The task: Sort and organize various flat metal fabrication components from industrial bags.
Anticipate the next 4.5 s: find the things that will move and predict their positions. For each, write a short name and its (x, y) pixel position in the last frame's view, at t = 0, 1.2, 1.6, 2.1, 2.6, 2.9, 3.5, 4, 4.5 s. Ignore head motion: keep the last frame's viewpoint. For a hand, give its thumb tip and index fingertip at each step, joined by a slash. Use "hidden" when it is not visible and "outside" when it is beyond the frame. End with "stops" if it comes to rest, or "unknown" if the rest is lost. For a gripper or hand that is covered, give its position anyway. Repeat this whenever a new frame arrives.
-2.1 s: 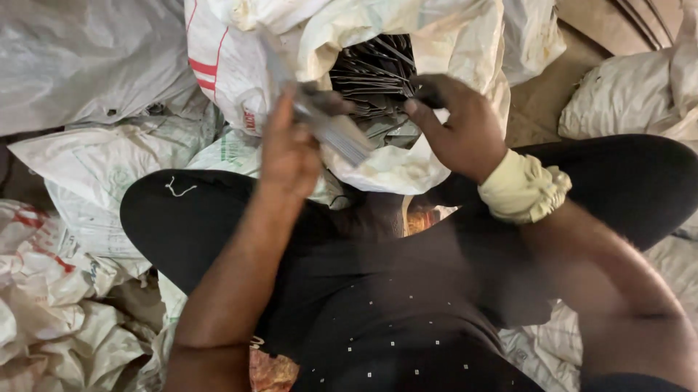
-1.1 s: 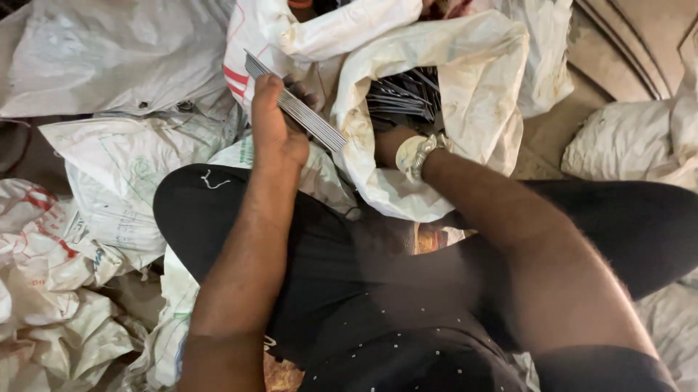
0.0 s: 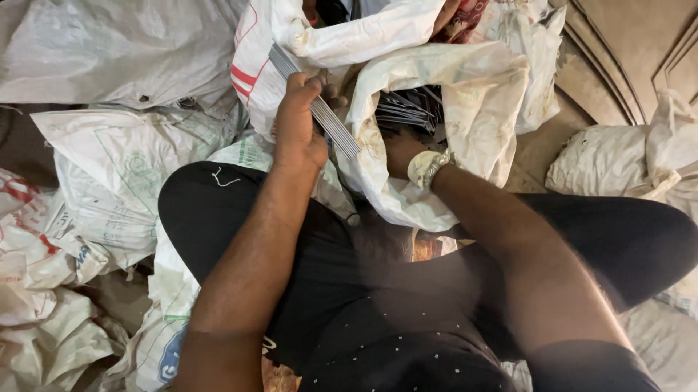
aligned stack of flat metal plates: (317, 103) (396, 134) (401, 123) (396, 135) (405, 147) (400, 149) (390, 121) outside outside
small bunch of gray metal plates: hidden (441, 109) (415, 129) hidden hidden hidden hidden hidden hidden
left hand: (316, 80)/(317, 77) (405, 128)/(419, 130) (403, 133)/(410, 135) (398, 132)/(417, 128) (404, 143)/(410, 138) (399, 149)/(408, 137) (394, 111)/(410, 109) (354, 3)/outside outside
right hand: (378, 159)/(371, 142) (446, 133)/(447, 128) (412, 163)/(421, 121) (410, 194)/(421, 141) (416, 175)/(420, 123) (421, 160)/(431, 116) (396, 184)/(395, 153) (536, 127)/(545, 92) (673, 95)/outside

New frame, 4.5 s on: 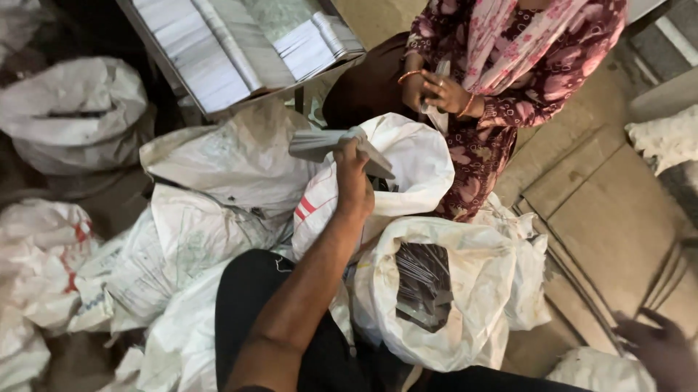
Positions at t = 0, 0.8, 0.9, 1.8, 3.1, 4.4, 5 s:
aligned stack of flat metal plates: (341, 147) (335, 139) (334, 140) (323, 135) (320, 131) hidden hidden
left hand: (364, 150)/(359, 136) (352, 155)/(354, 129) (351, 154)/(352, 128) (339, 143)/(337, 121) (330, 144)/(336, 120) (434, 269)/(421, 243) (399, 271)/(374, 251)
right hand: (620, 317)/(644, 316) (591, 320)/(589, 316) (593, 320)/(591, 319) (577, 322)/(582, 315) (582, 318)/(590, 311) (548, 326)/(553, 312) (455, 342)/(446, 325)

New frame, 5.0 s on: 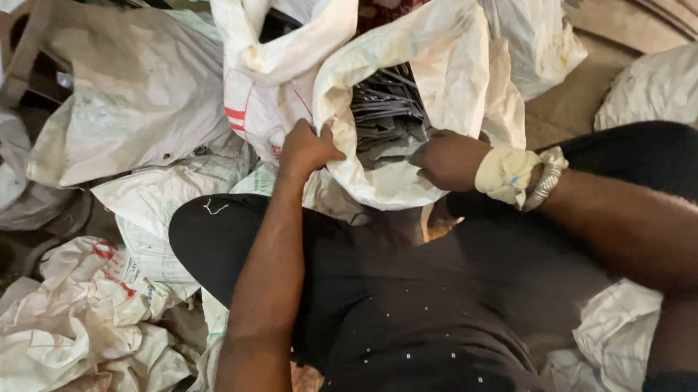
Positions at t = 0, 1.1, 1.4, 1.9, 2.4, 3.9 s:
open white sack of metal parts: (404, 107) (396, 111) (397, 108) (393, 112) (389, 115) (375, 110)
left hand: (339, 135)/(307, 131) (321, 121)/(302, 127) (318, 120)/(300, 127) (318, 119)/(305, 119) (318, 119)/(304, 119) (323, 117)/(301, 106)
right hand: (426, 170)/(412, 159) (403, 113)/(395, 102) (389, 121)/(386, 107) (381, 117)/(384, 106) (383, 113)/(387, 105) (373, 119)/(380, 104)

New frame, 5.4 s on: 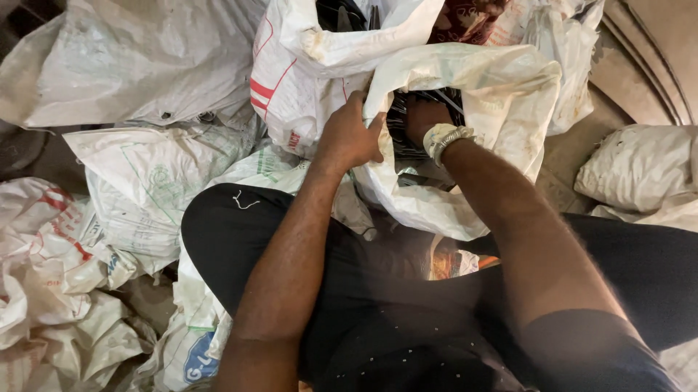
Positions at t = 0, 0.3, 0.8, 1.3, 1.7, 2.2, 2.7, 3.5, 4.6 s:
large bunch of notched metal plates: hidden hidden hidden (501, 115) (519, 156) (416, 217) (406, 201) (413, 195) (407, 198)
open white sack of metal parts: (456, 136) (452, 136) (448, 132) (474, 164) (645, 288) stops
left hand: (385, 122)/(363, 100) (385, 118)/(365, 101) (384, 115)/(359, 91) (381, 89)/(353, 64) (422, 141)/(453, 98) (392, 188)/(436, 158) (372, 179)/(409, 159) (377, 173)/(410, 154) (414, 169)/(430, 139)
right hand: (408, 118)/(414, 107) (409, 115)/(413, 107) (427, 122)/(430, 114) (534, 150)/(532, 140) (607, 212)/(586, 211) (467, 225)/(445, 214) (475, 215)/(496, 188) (470, 206)/(489, 170) (452, 234)/(469, 194)

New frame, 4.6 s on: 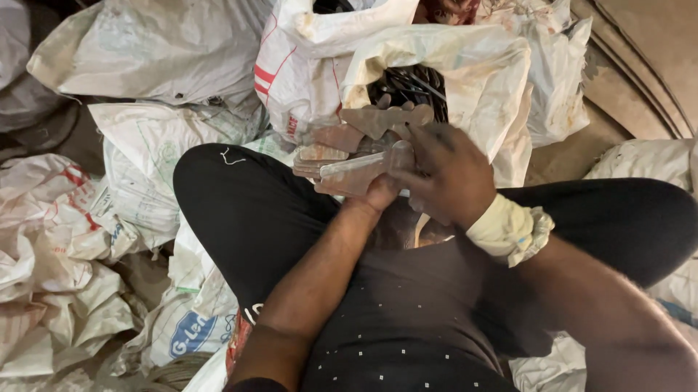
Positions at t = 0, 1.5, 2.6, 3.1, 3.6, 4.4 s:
large bunch of notched metal plates: (365, 150) (379, 152) (387, 148) (387, 149) (386, 150) (396, 154)
left hand: (375, 129)/(388, 105) (363, 145)/(390, 140) (376, 138)/(400, 122) (379, 141)/(412, 133) (379, 131)/(418, 124) (412, 159)/(429, 146)
right hand: (400, 176)/(410, 137) (425, 169)/(423, 139) (434, 130)/(450, 106) (432, 125)/(434, 117) (408, 147)/(420, 103) (411, 181)/(431, 110)

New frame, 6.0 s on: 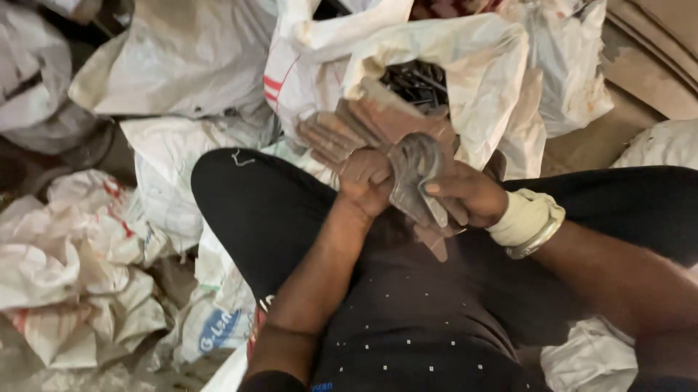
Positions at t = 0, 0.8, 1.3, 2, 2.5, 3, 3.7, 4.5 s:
large bunch of notched metal plates: (390, 155) (385, 128) (358, 168) (361, 175) (363, 172) (362, 178) (364, 182) (375, 189)
left hand: (392, 175)/(384, 174) (315, 133)/(333, 107) (312, 143)/(335, 125) (337, 139)/(346, 122) (339, 143)/(352, 115) (336, 161)/(346, 115) (338, 144)/(335, 124) (345, 149)/(334, 127)
right hand: (433, 192)/(422, 195) (406, 177)/(419, 140) (385, 207)/(396, 168) (391, 210)/(380, 172) (383, 237)/(382, 155) (381, 254)/(373, 177) (380, 216)/(376, 178) (434, 166)/(436, 159)

